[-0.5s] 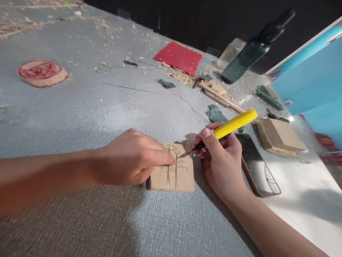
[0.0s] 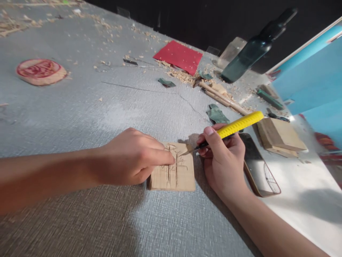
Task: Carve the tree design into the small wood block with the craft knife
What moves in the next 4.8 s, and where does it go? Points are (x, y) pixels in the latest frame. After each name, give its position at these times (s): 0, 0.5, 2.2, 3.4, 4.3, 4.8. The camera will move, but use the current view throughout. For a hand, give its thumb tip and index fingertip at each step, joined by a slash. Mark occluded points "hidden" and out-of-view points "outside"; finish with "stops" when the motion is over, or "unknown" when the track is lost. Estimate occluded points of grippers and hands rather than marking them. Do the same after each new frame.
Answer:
right hand: (206, 125)/(213, 129) (206, 125)/(213, 129) (207, 124)/(211, 126) (205, 127)/(209, 126) (215, 124)/(211, 124) (212, 123)/(210, 129)

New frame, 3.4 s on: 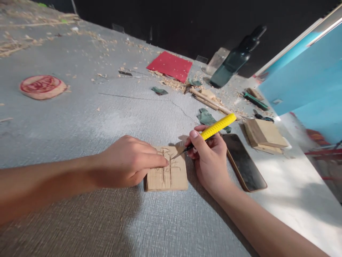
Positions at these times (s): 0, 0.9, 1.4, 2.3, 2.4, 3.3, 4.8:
left hand: (151, 159)/(165, 167) (153, 160)/(164, 167) (154, 159)/(171, 163) (155, 159)/(171, 162) (154, 160)/(171, 162) (154, 160)/(169, 163) (151, 159)/(166, 167)
right hand: (191, 130)/(196, 129) (199, 128)/(198, 128) (197, 127)/(197, 132) (197, 127)/(198, 133) (197, 127)/(198, 132) (192, 130)/(198, 129) (193, 130)/(201, 130)

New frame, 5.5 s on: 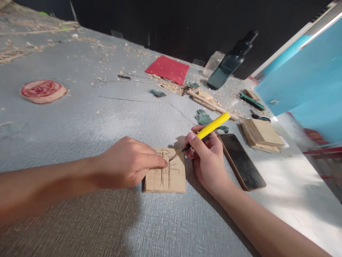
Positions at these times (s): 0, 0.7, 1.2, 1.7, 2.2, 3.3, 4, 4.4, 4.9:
small wood block with tree design: (165, 171) (166, 171) (166, 172) (164, 161) (162, 163) (163, 161) (161, 158) (159, 154) (158, 154)
left hand: (152, 159)/(166, 168) (152, 160)/(166, 168) (151, 160)/(166, 167) (164, 223)/(188, 210) (167, 208)/(184, 207) (165, 205)/(180, 204) (160, 207)/(179, 205) (156, 203)/(179, 198) (159, 204)/(180, 196)
right hand: (188, 132)/(194, 130) (192, 130)/(200, 131) (191, 131)/(199, 131) (188, 133)/(195, 132) (182, 136)/(190, 136) (183, 136)/(190, 137) (193, 131)/(197, 131) (195, 134)/(195, 127) (190, 137)/(193, 132)

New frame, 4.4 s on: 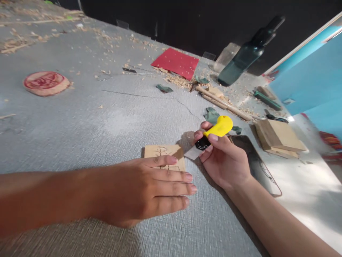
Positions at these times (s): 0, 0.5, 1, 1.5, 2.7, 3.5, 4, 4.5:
yellow craft knife: (213, 134) (210, 136) (209, 135) (208, 135) (205, 136) stops
small wood block with tree design: (165, 154) (164, 154) (163, 153) (158, 149) stops
left hand: (161, 208)/(186, 204) (164, 209)/(187, 202) (165, 207)/(187, 201) (166, 204)/(188, 195) stops
right hand: (207, 134)/(207, 126) (202, 138)/(205, 132) (201, 138)/(205, 131) (200, 134)/(204, 131) (201, 139)/(202, 130) (204, 140)/(208, 130) (202, 138)/(204, 130) (201, 138)/(202, 130)

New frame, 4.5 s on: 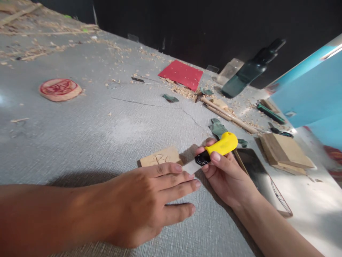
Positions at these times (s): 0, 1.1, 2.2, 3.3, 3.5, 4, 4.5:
yellow craft knife: (213, 150) (217, 149) (215, 150) (212, 149) (213, 149) (218, 148) (222, 151)
small wood block with tree design: (161, 158) (172, 161) (169, 181) (167, 177) (167, 177) (168, 180) (168, 182)
left hand: (170, 220)/(194, 210) (172, 208)/(180, 218) (173, 165)/(174, 170) (167, 134)/(172, 140) (169, 139)/(167, 143) (171, 164)/(175, 154) (175, 191)/(188, 160)
right hand: (209, 152)/(210, 144) (212, 149)/(215, 143) (207, 149)/(210, 145) (207, 147)/(210, 143) (208, 146)/(209, 143) (206, 148)/(213, 141) (200, 151)/(213, 151)

